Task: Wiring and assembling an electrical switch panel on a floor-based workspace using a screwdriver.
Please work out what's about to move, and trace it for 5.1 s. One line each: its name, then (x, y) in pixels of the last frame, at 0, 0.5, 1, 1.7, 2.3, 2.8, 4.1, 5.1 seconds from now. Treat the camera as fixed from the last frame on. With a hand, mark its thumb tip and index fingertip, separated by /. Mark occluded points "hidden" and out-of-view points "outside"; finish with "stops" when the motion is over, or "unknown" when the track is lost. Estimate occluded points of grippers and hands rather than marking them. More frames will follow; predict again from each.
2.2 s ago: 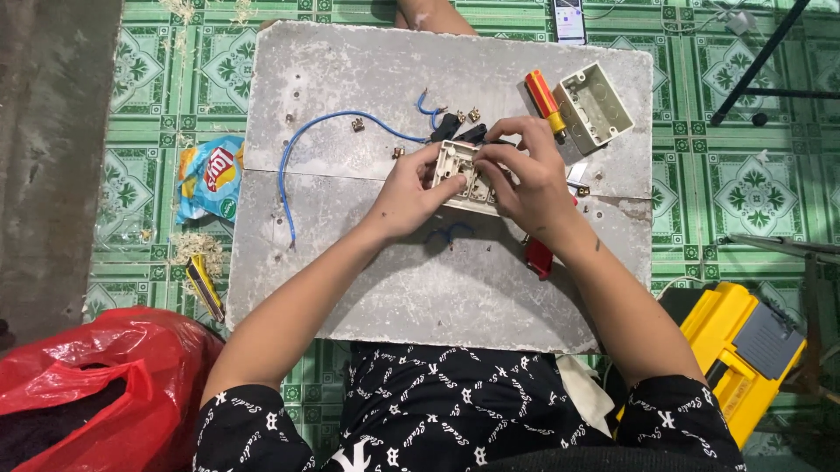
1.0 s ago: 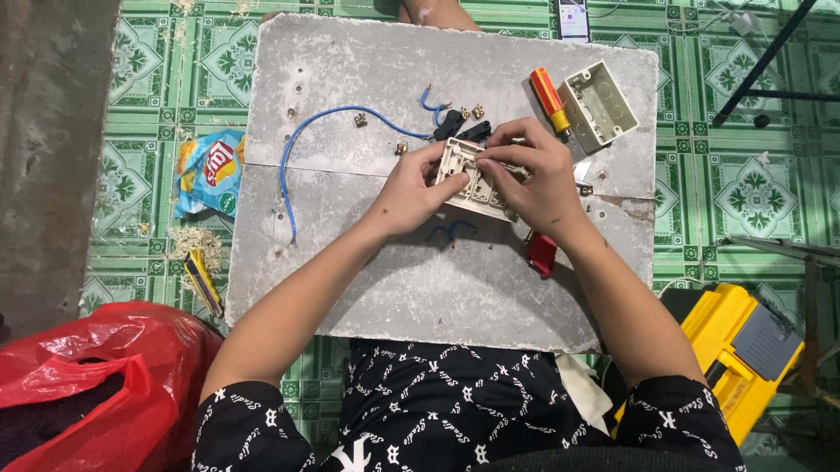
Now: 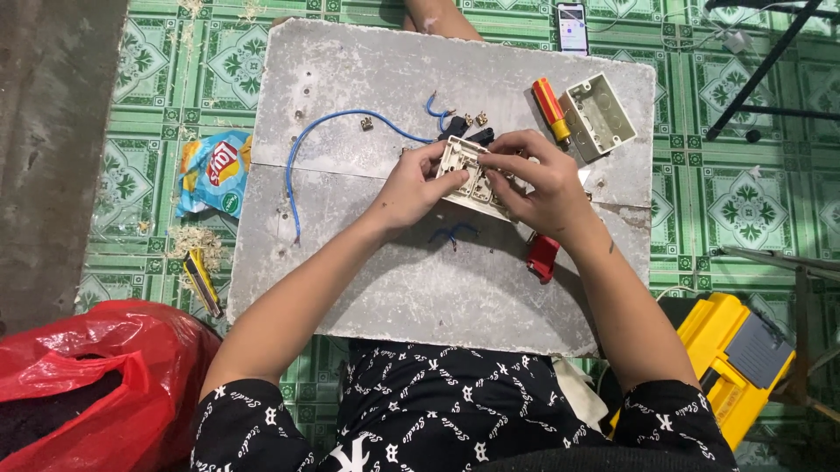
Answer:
beige switch panel: (478, 178) (477, 178) (478, 175) (472, 178) (467, 183) (454, 171) (451, 154) (449, 156)
left hand: (468, 178)/(472, 156) (467, 179)/(472, 154) (464, 177)/(469, 152) (462, 174)/(469, 143) (465, 174)/(469, 154) (448, 153)/(452, 146) (431, 136)/(445, 121) (425, 138)/(440, 123)
right hand: (490, 169)/(480, 159) (488, 171)/(479, 161) (486, 170)/(478, 160) (490, 165)/(479, 160) (484, 173)/(474, 167) (507, 154)/(496, 148) (507, 202)/(510, 194) (507, 204)/(504, 196)

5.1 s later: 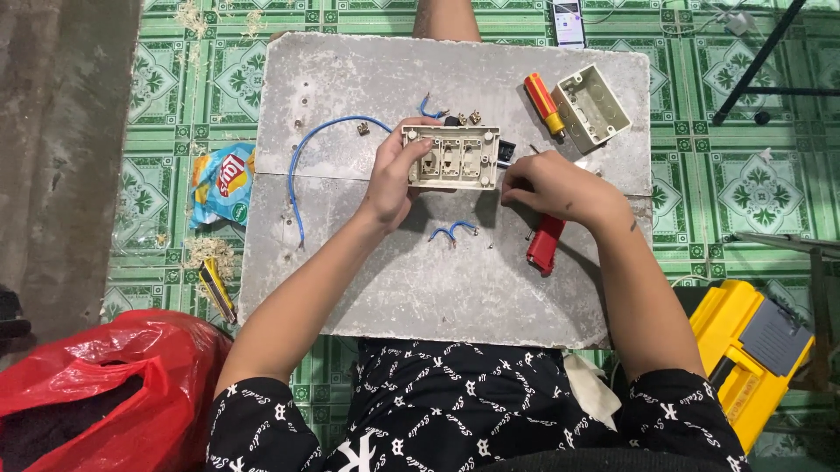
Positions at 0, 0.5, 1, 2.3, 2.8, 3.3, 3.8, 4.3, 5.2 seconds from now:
right hand: (511, 201)/(508, 194) (510, 200)/(503, 188) (508, 187)/(499, 186) (509, 195)/(505, 182) (521, 153)/(521, 145) (525, 156)/(521, 148) (537, 164)/(530, 153) (526, 172)/(516, 162) (525, 152)/(524, 147)

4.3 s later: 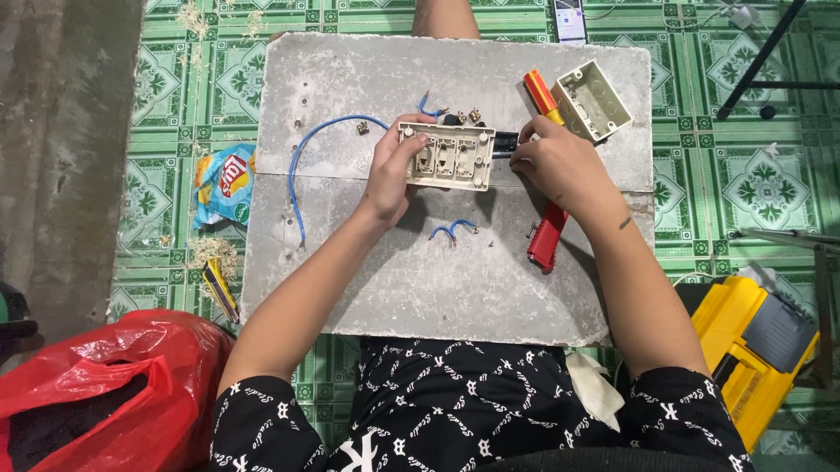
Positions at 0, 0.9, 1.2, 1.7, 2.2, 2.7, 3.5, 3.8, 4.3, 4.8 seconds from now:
beige switch panel: (446, 156) (450, 157) (453, 158) (463, 163) (462, 159) (459, 151) (460, 146) (460, 148) (462, 156) (482, 174)
left hand: (420, 136)/(431, 123) (425, 137)/(439, 124) (424, 136)/(441, 124) (445, 176)/(452, 133) (452, 180)/(451, 128) (451, 175)/(443, 125) (450, 170)/(438, 119) (448, 170)/(439, 120) (453, 177)/(445, 128) (473, 196)/(469, 137)
right hand: (525, 170)/(515, 160) (523, 150)/(522, 145) (527, 138)/(521, 132) (530, 133)/(522, 134) (527, 134)/(518, 136) (524, 137)/(516, 140) (532, 130)/(522, 135) (531, 132)/(521, 135) (528, 139)/(528, 145) (491, 164)/(492, 175)

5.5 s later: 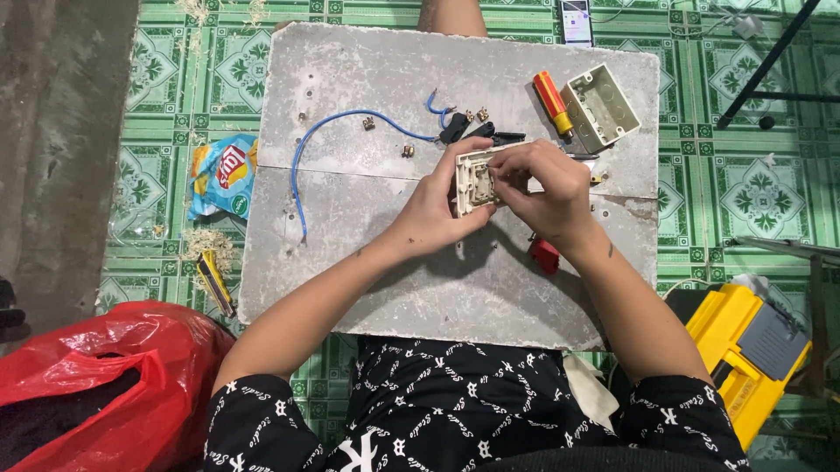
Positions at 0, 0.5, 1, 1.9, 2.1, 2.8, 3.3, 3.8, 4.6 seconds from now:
beige switch panel: (496, 178) (496, 178) (487, 173) (464, 166) stops
left hand: (488, 209)/(487, 140) (486, 205)/(484, 138) (476, 197)/(478, 134) (456, 149)/(455, 129) (457, 149)/(455, 131) (459, 149)/(454, 131) (456, 149)/(451, 131) (437, 135)/(452, 121) (452, 149)/(454, 131)
right hand: (490, 165)/(501, 174) (492, 162)/(501, 174) (501, 157)/(501, 163) (477, 195)/(476, 156) (476, 197)/(475, 156) (477, 197)/(475, 155) (476, 200)/(474, 162) (478, 193)/(477, 157) (477, 194)/(471, 162)

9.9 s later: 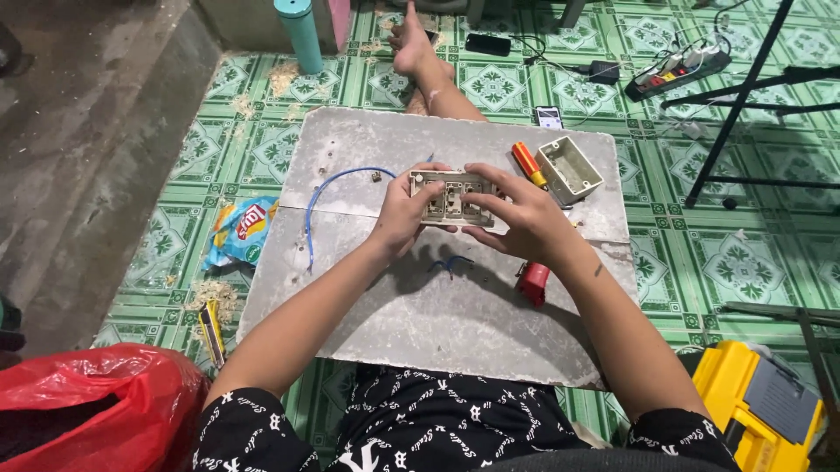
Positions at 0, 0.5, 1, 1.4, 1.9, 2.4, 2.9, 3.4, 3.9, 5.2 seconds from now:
beige switch panel: (451, 198) (456, 200) (456, 198) (458, 195) (464, 223) (471, 233) stops
black plastic switch piece: hidden hidden hidden hidden (494, 184) (494, 184) (493, 185) (492, 178) (471, 189) (439, 188)
left hand: (443, 182)/(446, 167) (451, 187)/(453, 171) (453, 185)/(455, 170) (445, 180)/(452, 161) (452, 189)/(457, 196) (452, 220)/(455, 205) (454, 216)/(463, 189) (460, 220)/(465, 191) (460, 199)/(469, 177) (429, 181)/(429, 187)
right hand: (466, 221)/(459, 195) (470, 221)/(464, 196) (469, 221)/(464, 196) (470, 219)/(465, 193) (479, 253)/(472, 214) (482, 258)/(481, 217) (504, 189)/(499, 175) (507, 186)/(506, 174) (480, 196)/(483, 187) (514, 192)/(507, 183)

